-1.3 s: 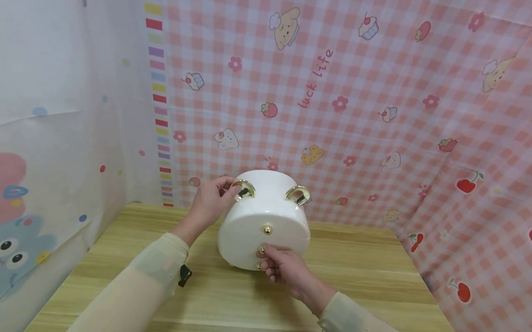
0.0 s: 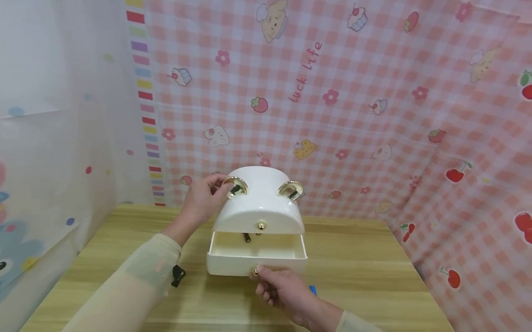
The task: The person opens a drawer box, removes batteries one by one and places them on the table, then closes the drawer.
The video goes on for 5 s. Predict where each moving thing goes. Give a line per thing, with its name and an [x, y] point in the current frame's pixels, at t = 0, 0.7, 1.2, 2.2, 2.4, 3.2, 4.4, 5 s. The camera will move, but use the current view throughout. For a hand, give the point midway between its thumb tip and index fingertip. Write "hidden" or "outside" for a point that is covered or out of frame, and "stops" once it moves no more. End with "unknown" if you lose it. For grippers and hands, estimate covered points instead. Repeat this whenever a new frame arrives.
white rectangular drawer with gold knob: [257, 255] [258, 259] [256, 261] [257, 265] stops
blue and black battery: [247, 237] [247, 237] [247, 237] [247, 237] [247, 237] [245, 252] [249, 256] [253, 255]
right hand: [252, 266] [254, 273] [252, 277] [249, 297] [256, 302] [244, 246] [245, 259] [254, 255]

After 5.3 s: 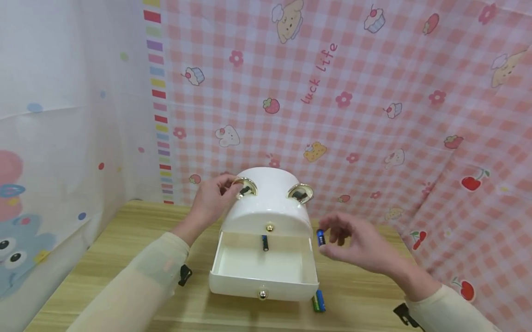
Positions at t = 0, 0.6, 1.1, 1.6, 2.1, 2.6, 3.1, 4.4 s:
blue and black battery: [321, 237] [339, 299] [326, 300] stops
right hand: [314, 238] [330, 288] [318, 289] [317, 288] [315, 289] [324, 277] [305, 242] [267, 251]

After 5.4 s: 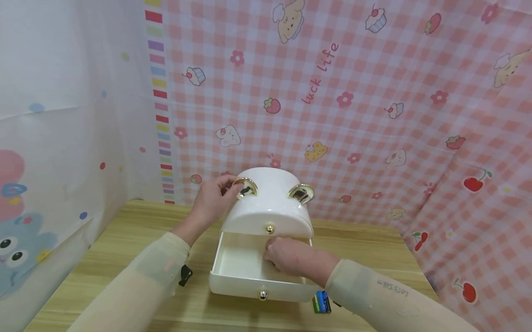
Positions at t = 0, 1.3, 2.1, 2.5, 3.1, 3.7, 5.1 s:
blue and black battery: hidden [340, 302] [331, 301] stops

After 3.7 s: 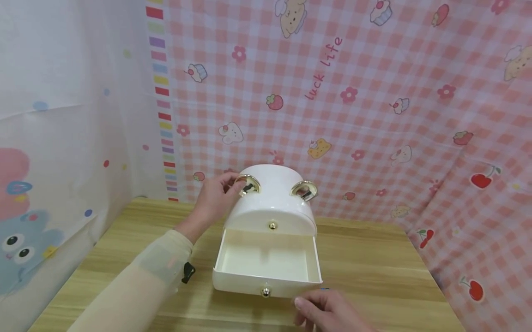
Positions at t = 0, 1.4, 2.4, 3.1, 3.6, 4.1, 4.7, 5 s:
white curved drawer with gold knob: hidden [263, 259] [265, 261] [264, 277] stops
right hand: [291, 302] [265, 261] [258, 270] [257, 301] [263, 278] [266, 274] stops

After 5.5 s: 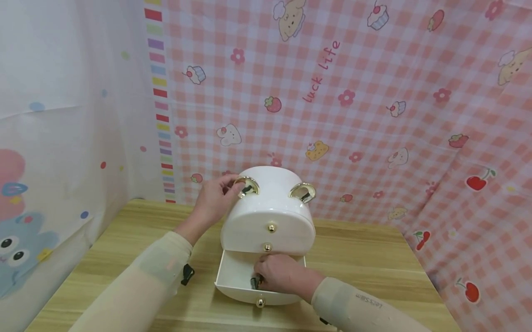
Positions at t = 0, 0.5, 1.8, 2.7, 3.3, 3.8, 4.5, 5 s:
black and gold battery: [259, 280] [258, 282] [265, 277] [343, 281] [341, 303] [337, 300] [337, 300] [339, 305]
right hand: [261, 276] [261, 271] [262, 279] [333, 274] [332, 295] [328, 293] [326, 294] [323, 286]

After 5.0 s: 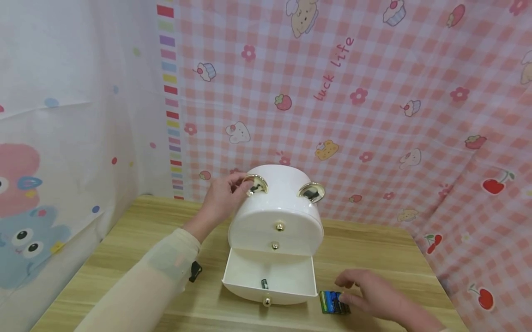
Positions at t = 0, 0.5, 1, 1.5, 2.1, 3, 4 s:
right hand: [331, 287] [290, 273] [262, 279] [266, 285] [264, 278] [273, 282] [260, 276]

